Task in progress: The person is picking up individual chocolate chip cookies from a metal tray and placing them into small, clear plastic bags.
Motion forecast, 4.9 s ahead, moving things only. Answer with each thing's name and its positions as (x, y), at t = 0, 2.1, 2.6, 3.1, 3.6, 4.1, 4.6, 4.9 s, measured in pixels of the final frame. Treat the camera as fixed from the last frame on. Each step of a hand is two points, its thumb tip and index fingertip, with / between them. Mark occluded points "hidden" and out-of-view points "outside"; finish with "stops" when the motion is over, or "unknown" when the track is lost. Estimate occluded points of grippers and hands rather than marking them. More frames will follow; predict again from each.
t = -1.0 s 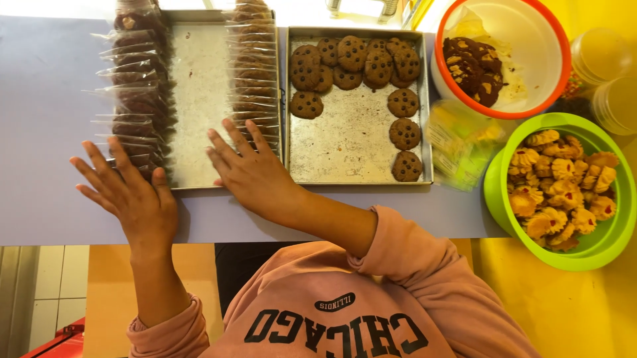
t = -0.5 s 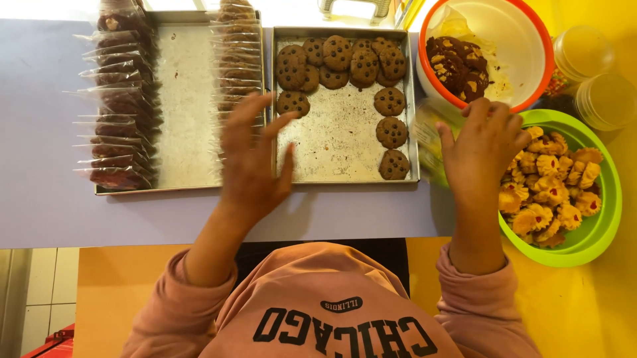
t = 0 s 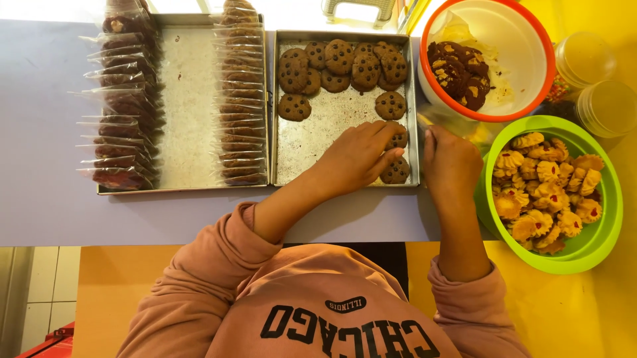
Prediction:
small clear plastic bag with label: hidden hidden hidden hidden hidden (326, 134) (339, 149) (337, 148)
stack of clear plastic bags: (448, 127) hidden (364, 102) (332, 116) (335, 124) (335, 120) (381, 115) (494, 76)
left hand: (403, 152)/(402, 131) (433, 172)/(442, 149) (363, 110)/(383, 107) (324, 122)/(347, 120) (322, 122)/(347, 130) (339, 139)/(337, 124) (339, 146)/(346, 148) (325, 148)/(330, 149)

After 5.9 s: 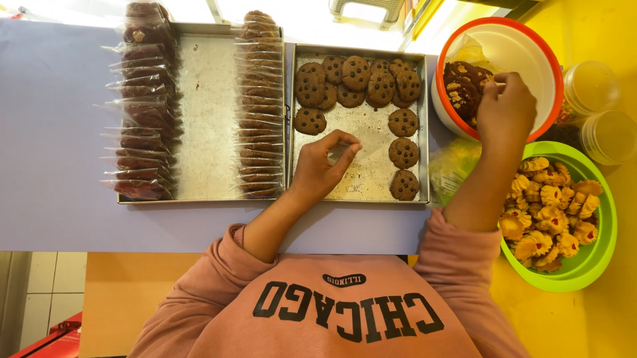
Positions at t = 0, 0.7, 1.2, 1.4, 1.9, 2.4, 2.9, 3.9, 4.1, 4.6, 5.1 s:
dark chocolate cookie with nut pieces: (480, 80) (471, 71) (473, 61) (492, 53) (460, 57) (391, 101) (368, 116) (374, 108) (374, 108) (386, 104) (375, 113)
small clear plastic bag with label: (350, 151) (342, 153) (341, 151) (342, 151) (343, 153) (347, 136) (343, 140) (350, 142) stops
left hand: (356, 149)/(357, 143) (353, 149)/(350, 148) (346, 142)/(344, 139) (347, 142)/(345, 138) (352, 143)/(356, 132) (357, 123)/(354, 106) (350, 123)/(350, 107) (355, 127)/(353, 105) (356, 128)/(354, 104) (352, 123)/(352, 102) (357, 130)/(360, 106)
right hand: (497, 82)/(495, 80) (482, 67)/(473, 53) (484, 59)/(498, 41) (503, 56)/(517, 30) (480, 53)/(504, 37) (410, 91)/(403, 84) (393, 117)/(382, 103) (379, 108)/(387, 95) (379, 106)/(387, 95) (390, 104)/(396, 91) (377, 112)/(384, 101)

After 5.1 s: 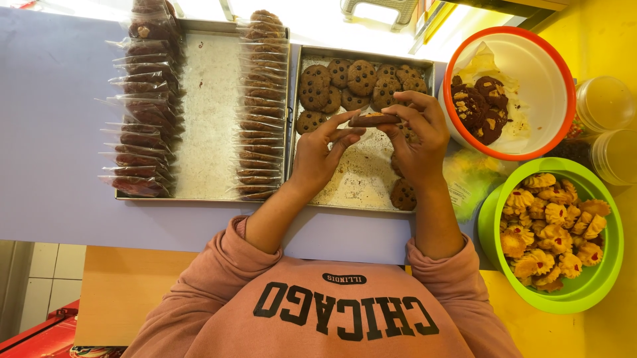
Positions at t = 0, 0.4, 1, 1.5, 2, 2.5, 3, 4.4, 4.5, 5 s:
dark chocolate cookie with nut pieces: (375, 120) (370, 126) (364, 129) (359, 132) (353, 136) (348, 149) (346, 151) (325, 129) (326, 129) (328, 139)
small clear plastic bag with label: (353, 147) (354, 148) (356, 149) (355, 147) (352, 147) (349, 147) (348, 148) (340, 124) (337, 123) (340, 136)
left hand: (358, 135)/(361, 111) (356, 136)/(360, 110) (361, 137)/(362, 107) (366, 147)/(360, 105) (364, 143)/(357, 105) (360, 140)/(351, 100) (359, 136)/(349, 101) (348, 146)/(334, 115) (345, 139)/(330, 106) (347, 131)/(343, 129)
right hand: (378, 119)/(385, 108) (375, 120)/(379, 113) (368, 124)/(374, 119) (367, 124)/(369, 119) (363, 127)/(366, 118) (362, 133)/(353, 132) (369, 126)/(372, 100) (351, 136)/(353, 115) (349, 137)/(352, 116) (341, 137)/(352, 127)

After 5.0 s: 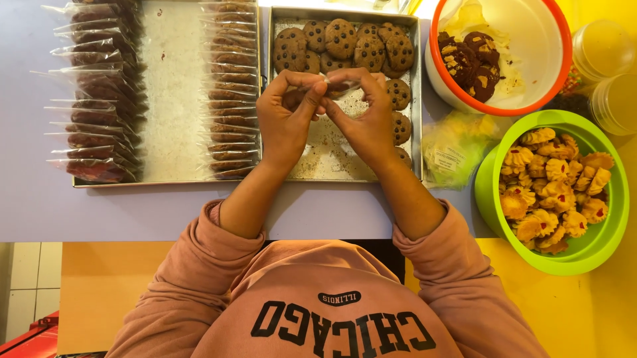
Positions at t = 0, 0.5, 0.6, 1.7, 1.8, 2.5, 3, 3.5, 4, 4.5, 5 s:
dark chocolate cookie with nut pieces: (304, 97) (308, 98) (308, 99) (336, 79) (336, 78) (339, 80) (337, 82) (338, 81) (260, 40) (203, 9) outside
small clear plastic bag with label: (317, 93) (323, 93) (323, 95) (336, 83) (336, 81) (340, 81) (337, 82) (339, 85) (262, 45) (206, 16) outside
left hand: (323, 84)/(319, 84) (323, 88)/(318, 92) (323, 88)/(317, 94) (321, 81)/(313, 103) (319, 81)/(309, 103) (318, 82)/(308, 106) (317, 90)/(334, 97) (334, 94)/(338, 90) unknown
right hand: (319, 96)/(330, 83) (350, 84)/(337, 81) (349, 85)/(337, 84) (367, 78)/(358, 96) (366, 80)/(360, 102) (365, 87)/(364, 109) (362, 90)/(365, 108) (365, 85)/(366, 103) (375, 79)/(379, 67) (368, 82)/(378, 68) (359, 86)/(370, 69)

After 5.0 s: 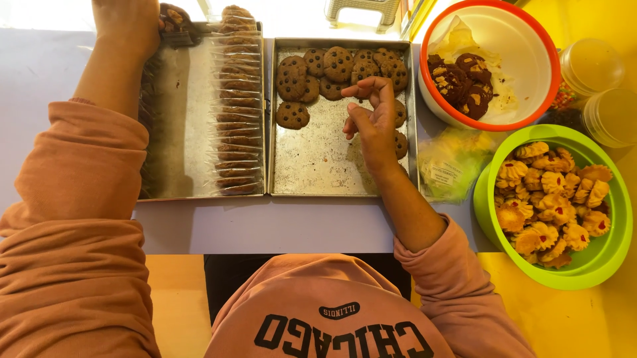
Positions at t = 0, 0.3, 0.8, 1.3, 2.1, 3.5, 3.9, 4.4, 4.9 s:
stack of clear plastic bags: (448, 166) (448, 166) (448, 166) (443, 164) (434, 159) (379, 190) (427, 164) (436, 162) (446, 159)
small bunch of clear plastic bags: hidden hidden hidden hidden hidden (345, 98) (338, 79) (344, 83) (326, 79)
small clear plastic bag with label: hidden hidden hidden hidden hidden (378, 126) (378, 126) (389, 101) hidden
left hand: (154, 29)/(147, 19) (253, 35)/(240, 9) (345, 123)/(344, 104) (342, 130)/(344, 119) (358, 136)/(356, 125) (320, 111)/(333, 125) (318, 105)/(332, 112) (327, 104)/(335, 118) (334, 103)/(333, 114)
right hand: (351, 105)/(360, 90) (350, 106)/(360, 90) (371, 99)/(382, 85) (419, 116)/(410, 93) (452, 146)/(447, 134) (387, 163)/(394, 158) (455, 161)/(441, 139) (399, 143)/(405, 120) (335, 96)/(344, 67)

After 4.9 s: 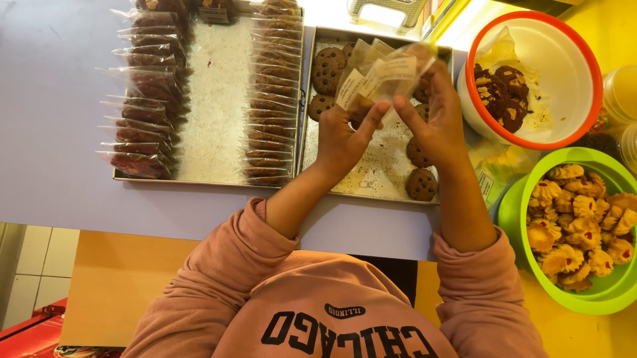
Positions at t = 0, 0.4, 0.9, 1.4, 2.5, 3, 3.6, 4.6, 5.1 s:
small bunch of clear plastic bags: (383, 78) (405, 78) (411, 92) (444, 77) (474, 96) (496, 77) (472, 143) (488, 141) (488, 141)
small clear plastic bag with label: (356, 85) (380, 82) (379, 86) (379, 76) (376, 81) (371, 89) (383, 81) (391, 83) (393, 115)
left hand: (389, 103)/(383, 115) (380, 102)/(388, 110) (379, 91)/(388, 100) (379, 90)/(386, 91) (376, 91)/(377, 93) (378, 101)/(371, 88) (384, 101)/(374, 103) (401, 111)/(395, 95) (390, 106)/(394, 91)
right hand: (390, 97)/(403, 67) (417, 96)/(429, 84) (427, 91)/(426, 90) (448, 90)/(445, 94) (482, 112)/(492, 109) (489, 105)/(514, 89) (441, 135)/(459, 130) (406, 90)/(410, 80) (398, 95)/(416, 72)

